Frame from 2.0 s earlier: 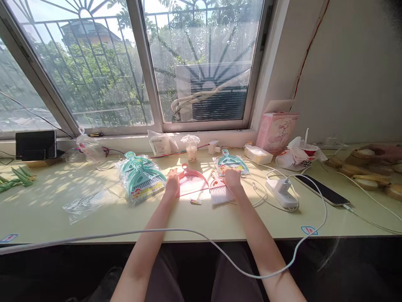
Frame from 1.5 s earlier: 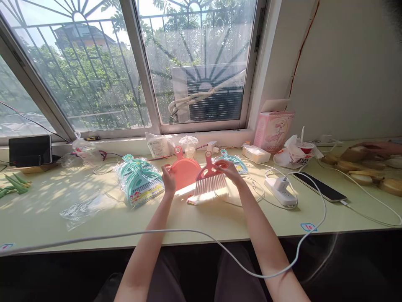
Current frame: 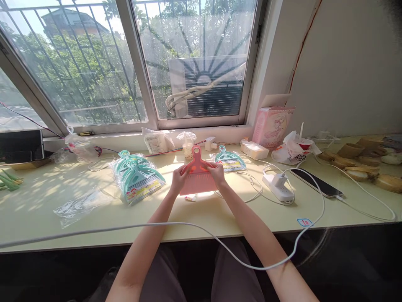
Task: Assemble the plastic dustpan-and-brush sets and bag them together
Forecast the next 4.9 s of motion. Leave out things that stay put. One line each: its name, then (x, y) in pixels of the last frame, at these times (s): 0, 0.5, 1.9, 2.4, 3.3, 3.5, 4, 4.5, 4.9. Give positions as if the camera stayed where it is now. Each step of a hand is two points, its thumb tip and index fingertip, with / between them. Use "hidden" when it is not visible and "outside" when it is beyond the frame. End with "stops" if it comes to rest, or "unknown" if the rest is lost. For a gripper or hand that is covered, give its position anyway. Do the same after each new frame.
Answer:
pink dustpan: (197, 176) (195, 174) (184, 164) (185, 165) (187, 165) (187, 166) (191, 166) stops
pink hand brush: (198, 174) (195, 172) (186, 165) (186, 166) (188, 164) stops
colorful label card: (199, 197) (199, 197) (194, 173) (192, 174) (193, 179) (192, 178) (195, 177) (192, 177) (196, 174)
left hand: (192, 167)/(193, 169) (189, 167)/(190, 164) (183, 165)/(179, 159) (184, 165)/(183, 160) (190, 173)/(185, 164) (189, 170)/(184, 163) (195, 175)/(190, 166) stops
right hand: (201, 164)/(201, 164) (203, 162)/(200, 160) (196, 169)/(195, 163) (195, 169)/(195, 163) (196, 172)/(195, 168) (198, 170)/(197, 164) (197, 170)/(200, 163) (198, 172)/(194, 169) (201, 171)/(197, 163)

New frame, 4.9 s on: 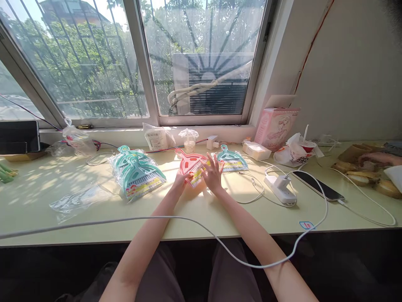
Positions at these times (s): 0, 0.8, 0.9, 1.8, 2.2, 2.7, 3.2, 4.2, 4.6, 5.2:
clear plastic bag: (75, 202) (75, 202) (75, 202) (75, 202) (75, 202) (75, 202) (75, 202) (75, 202) (59, 213) (95, 163)
left hand: (194, 174)/(191, 164) (197, 172)/(192, 160) (198, 173)/(193, 161) (190, 167)/(191, 162) (194, 173)/(193, 165) (193, 173)/(193, 165) (194, 175)/(194, 164) (92, 203)/(86, 203) (93, 203)/(89, 200) (74, 179)/(71, 175)
right hand: (203, 169)/(199, 161) (204, 165)/(204, 164) (205, 166)/(206, 164) (204, 167)/(205, 166) stops

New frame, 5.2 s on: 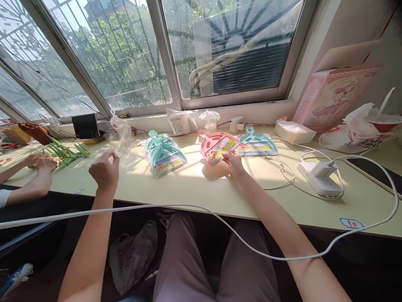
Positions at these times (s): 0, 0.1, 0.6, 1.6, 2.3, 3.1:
pink dustpan: (217, 146) (218, 145) (212, 147) (209, 147) (212, 144) (208, 144)
pink hand brush: (216, 144) (217, 144) (211, 146) (208, 146) (211, 142) (208, 142)
clear plastic bag: (122, 141) (130, 132) (170, 146) (182, 124) (191, 119) (202, 132)
left hand: (116, 155)/(114, 152) (130, 151)/(130, 145) (179, 156)/(184, 156) (186, 148)/(193, 135) (197, 144)/(202, 133) (192, 132)/(210, 131)
right hand: (222, 153)/(226, 150) (223, 152)/(227, 149) (219, 152)/(221, 147) (215, 153)/(219, 149) (218, 150)/(221, 146) (215, 151)/(217, 148)

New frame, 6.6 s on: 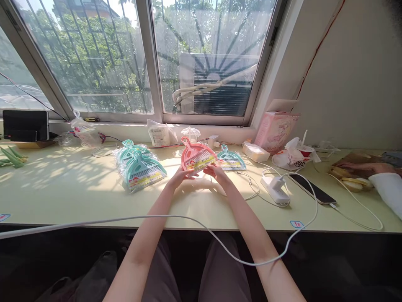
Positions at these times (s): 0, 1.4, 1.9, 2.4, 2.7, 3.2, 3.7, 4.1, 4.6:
pink dustpan: (197, 156) (200, 158) (196, 160) (194, 162) (196, 162) (196, 165) (198, 164) (198, 162) (194, 162)
pink hand brush: (197, 154) (199, 157) (195, 158) (193, 161) (195, 160) (195, 163) (198, 162) (198, 160) (193, 159)
colorful label card: (202, 162) (204, 163) (199, 165) (196, 166) (198, 165) (198, 170) (200, 169) (198, 168) (194, 168)
clear plastic bag: (197, 156) (200, 158) (196, 160) (194, 163) (196, 163) (196, 166) (198, 165) (198, 163) (194, 162)
left hand: (195, 170)/(196, 165) (199, 174)/(200, 170) (193, 171)/(193, 166) (187, 171)/(188, 169) (185, 167)/(188, 169) (192, 175)/(193, 173) (192, 170)/(194, 169) (190, 166)/(182, 158) (182, 166)/(181, 166)
right hand: (205, 166)/(205, 164) (208, 162)/(208, 163) (212, 159)/(206, 165) (209, 164)/(207, 162) (210, 163)/(208, 164) (210, 161)/(208, 162) (211, 163)/(208, 163) (209, 164)/(207, 163) (203, 169)/(205, 160)

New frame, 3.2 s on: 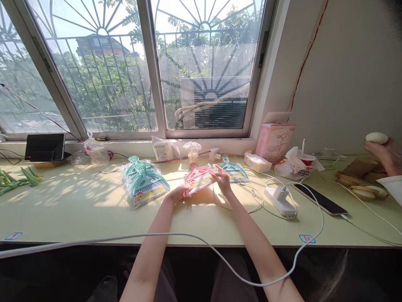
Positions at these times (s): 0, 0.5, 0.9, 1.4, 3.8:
pink dustpan: (199, 178) (201, 177) (201, 175) (196, 175) (144, 201)
pink hand brush: (198, 176) (200, 175) (201, 173) (196, 172) (142, 200)
colorful label card: (201, 183) (203, 182) (201, 181) (197, 181) (151, 207)
clear plastic bag: (199, 179) (201, 178) (201, 176) (196, 175) (146, 202)
colorful label card: (236, 176) (236, 176) (236, 176) (236, 176) (226, 179)
left hand: (195, 189)/(196, 186) (195, 183)/(197, 182) (193, 179)/(185, 172) (185, 180)/(185, 179) (160, 203)/(158, 187)
right hand: (212, 173)/(210, 174) (213, 175)/(211, 175) (211, 176)/(210, 176) (205, 182)/(207, 173) (242, 179)/(242, 179)

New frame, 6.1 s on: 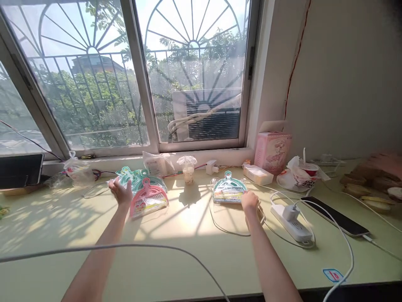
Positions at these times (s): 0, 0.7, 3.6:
teal dustpan and brush set: (229, 189) (199, 192) (184, 190)
colorful label card: (229, 196) (201, 203) (213, 204)
clear plastic bag: (229, 190) (199, 196) (76, 238)
left hand: (131, 181)/(121, 178) (181, 193)/(191, 188) (176, 192)/(174, 185)
right hand: (247, 192)/(245, 193) (215, 190)/(210, 189) (212, 201)/(212, 191)

